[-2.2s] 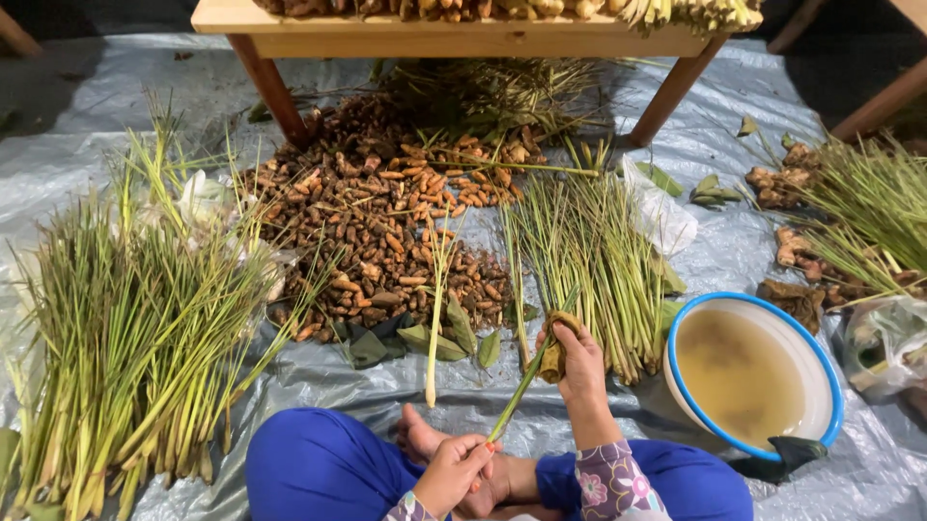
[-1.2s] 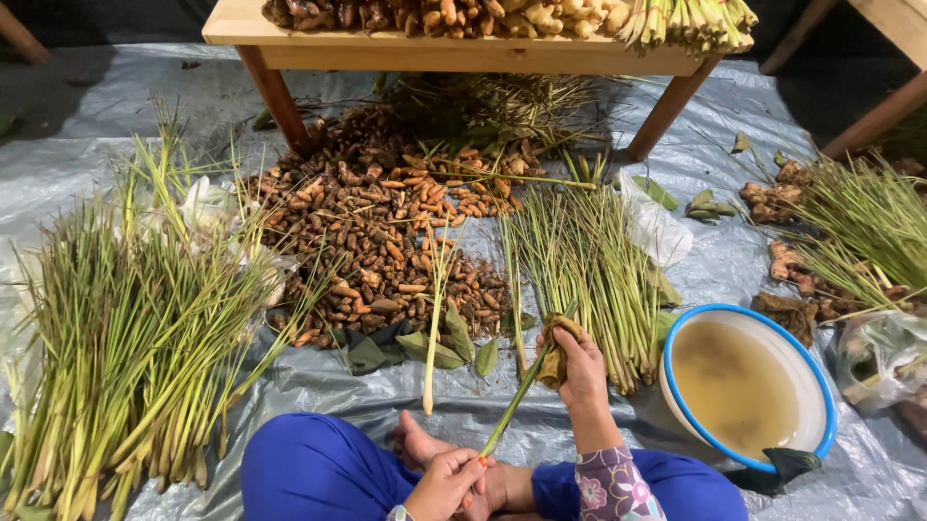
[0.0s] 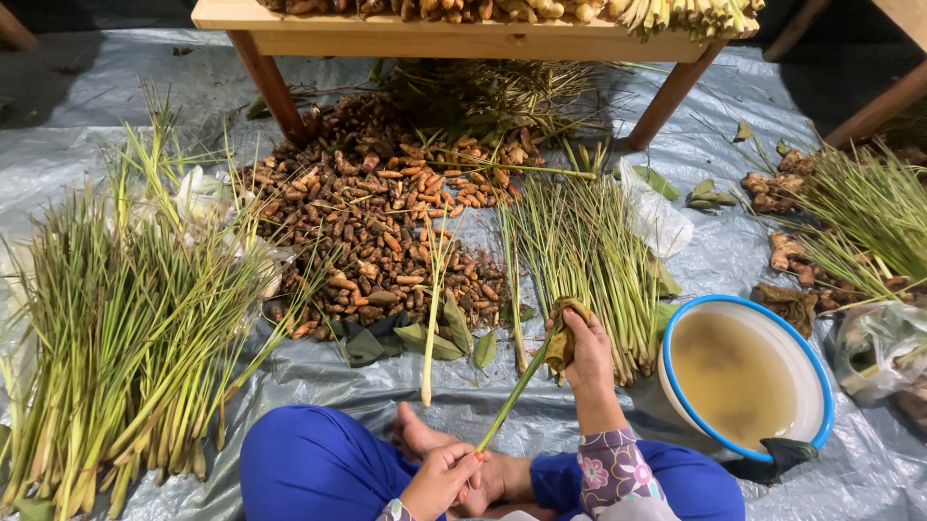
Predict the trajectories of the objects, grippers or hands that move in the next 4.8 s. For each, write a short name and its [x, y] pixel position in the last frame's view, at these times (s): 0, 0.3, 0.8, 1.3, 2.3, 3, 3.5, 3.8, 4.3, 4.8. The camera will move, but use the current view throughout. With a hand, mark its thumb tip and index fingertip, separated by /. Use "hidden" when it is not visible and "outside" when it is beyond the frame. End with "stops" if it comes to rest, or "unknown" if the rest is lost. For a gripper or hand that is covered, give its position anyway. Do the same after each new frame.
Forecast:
lemongrass stalk: [523, 384] [523, 383] [523, 383] [521, 382] [475, 385] [503, 340] [539, 330] [541, 322] [536, 287] [546, 289]
yellow-brown wiping cloth: [563, 333] [565, 331] [570, 328] [572, 324] [608, 308] [515, 385] [521, 379] [532, 362] [529, 380] [520, 390]
left hand: [482, 455]/[489, 462] [482, 456]/[489, 460] [480, 456]/[489, 459] [476, 453]/[486, 455] [472, 401]/[482, 402] [501, 367]/[500, 345] [513, 379]/[508, 364] [490, 389]/[508, 401] [512, 397]/[515, 389] [516, 396]/[523, 388]
right hand: [565, 312]/[570, 306] [568, 311]/[573, 303] [573, 308]/[577, 300] [575, 306]/[579, 298] [643, 301]/[631, 284] [530, 367]/[509, 357] [519, 361]/[514, 358] [541, 338]/[531, 334] [554, 342]/[521, 340] [515, 375]/[505, 370]

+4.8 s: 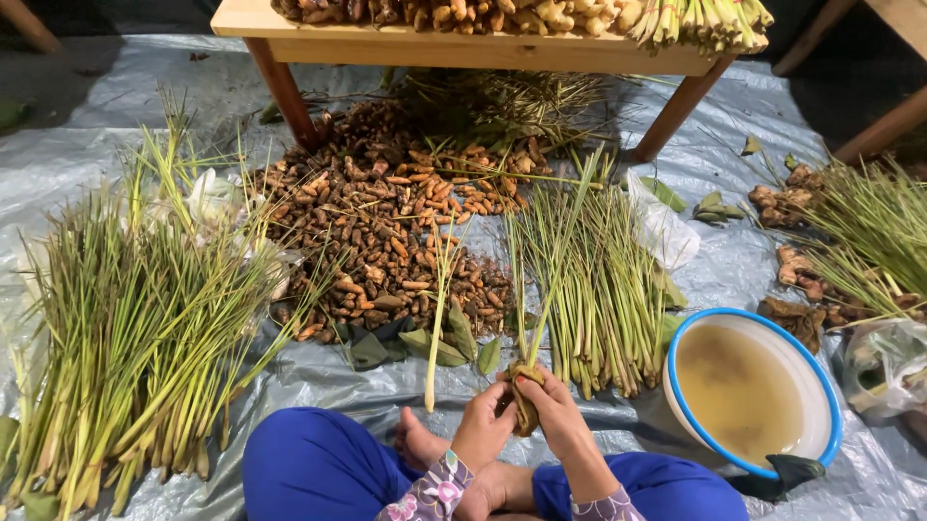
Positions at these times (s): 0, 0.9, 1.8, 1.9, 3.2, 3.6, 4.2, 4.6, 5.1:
lemongrass stalk: [550, 297] [547, 301] [543, 311] [543, 312] [537, 336] [538, 347] [536, 358] stops
left hand: [518, 402]/[526, 395] [520, 416]/[521, 406] [521, 420]/[527, 410] [520, 420]/[526, 413] [523, 425]/[530, 419] [524, 431]/[530, 427] [514, 439]/[519, 438] [513, 426]/[520, 418] [512, 425]/[520, 417]
right hand: [518, 381]/[508, 376] [520, 373]/[508, 374] [520, 374]/[508, 374] [520, 373]/[507, 376] [524, 370]/[516, 376] [529, 364]/[522, 363] [530, 361]/[524, 360] [525, 365]/[515, 365] [524, 364]/[515, 363]

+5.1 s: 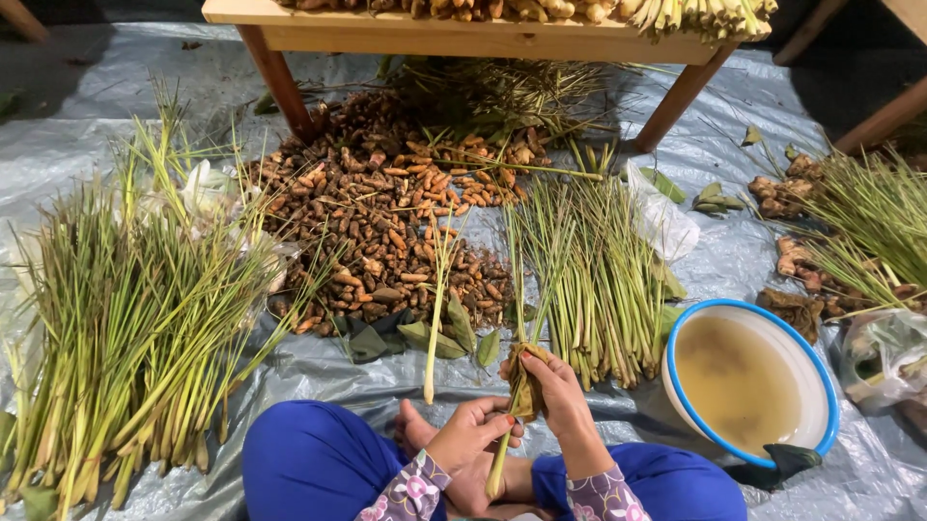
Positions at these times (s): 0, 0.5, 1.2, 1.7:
lemongrass stalk: [532, 349] [528, 362] [529, 361] [526, 368]

